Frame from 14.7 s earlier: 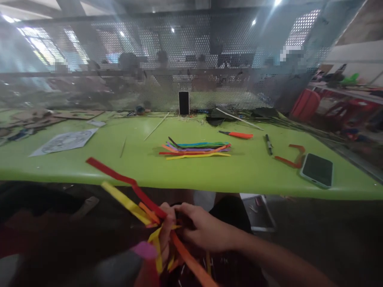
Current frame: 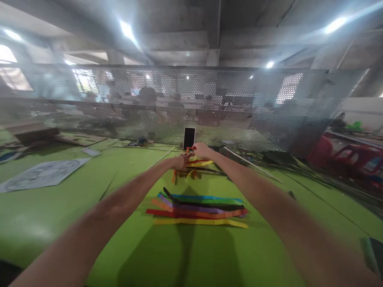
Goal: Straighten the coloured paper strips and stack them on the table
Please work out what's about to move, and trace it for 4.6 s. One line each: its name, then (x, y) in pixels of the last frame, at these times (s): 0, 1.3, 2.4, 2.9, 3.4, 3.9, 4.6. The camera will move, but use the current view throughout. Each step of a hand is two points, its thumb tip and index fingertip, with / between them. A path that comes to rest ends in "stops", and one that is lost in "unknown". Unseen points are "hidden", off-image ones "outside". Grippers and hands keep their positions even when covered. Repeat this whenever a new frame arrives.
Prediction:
tangled bunch of coloured paper strips: (191, 163) (184, 168) (183, 163) (186, 163) (187, 162) (185, 164) (185, 164)
yellow paper strip: hidden hidden hidden (193, 145) (202, 134) (204, 159) (183, 164)
left hand: (185, 172)/(193, 159) (169, 171)/(169, 173) (163, 169)/(171, 161) (164, 170)/(169, 165) (165, 172)/(171, 168) (169, 168)/(170, 155) (167, 166)/(165, 168)
right hand: (191, 151)/(192, 150) (201, 171)/(196, 170) (198, 164)/(197, 165) (196, 152)/(196, 152) (201, 137)/(200, 138) (195, 162)/(189, 162) (198, 166)/(199, 169)

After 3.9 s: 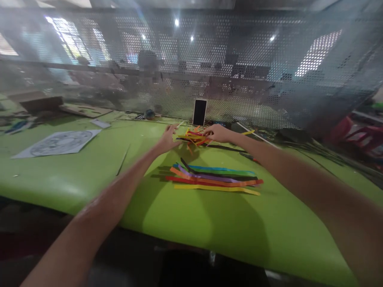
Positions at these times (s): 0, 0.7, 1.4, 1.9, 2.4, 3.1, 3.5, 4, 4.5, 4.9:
yellow paper strip: (218, 134) (197, 138) (208, 156) (210, 129) (217, 119) (201, 139) (199, 138) (200, 145) (223, 153) (219, 128)
left hand: (182, 142)/(182, 130) (181, 140)/(179, 142) (182, 148)/(183, 149) (188, 130)/(195, 124) (229, 126)/(237, 122) (246, 154)/(233, 154) (239, 154)/(232, 158) (233, 156)/(225, 161) (236, 153)/(231, 159) (231, 151)/(244, 150)
right hand: (208, 137)/(202, 137) (213, 141)/(212, 144) (240, 157)/(237, 159) (247, 143)/(241, 144) (269, 140)/(263, 144) (252, 156)/(247, 157) (249, 160)/(244, 161) (248, 159)/(240, 158) (255, 159)/(249, 164) (253, 160)/(242, 160)

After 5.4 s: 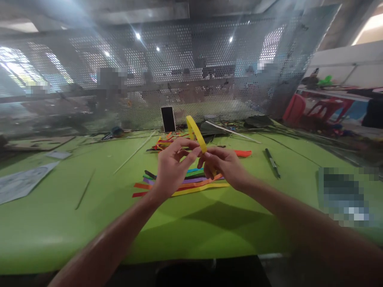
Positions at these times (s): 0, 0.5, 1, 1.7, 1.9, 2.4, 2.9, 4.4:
yellow paper strip: (194, 128) (188, 127) (181, 122) (159, 95) (184, 120) (183, 117) (185, 103) (200, 139)
left hand: (200, 149)/(200, 147) (201, 154)/(199, 157) (204, 157)/(203, 162) (200, 153)/(197, 158) (202, 155)/(199, 159) (205, 158)/(202, 160) (202, 156)/(201, 159) (205, 152)/(199, 155)
right hand: (203, 154)/(202, 160) (210, 152)/(208, 153) (211, 158)/(210, 162) (209, 155)/(209, 153) (208, 157)/(208, 157) (210, 159)/(210, 159) (205, 157)/(211, 157) (204, 159)/(209, 156)

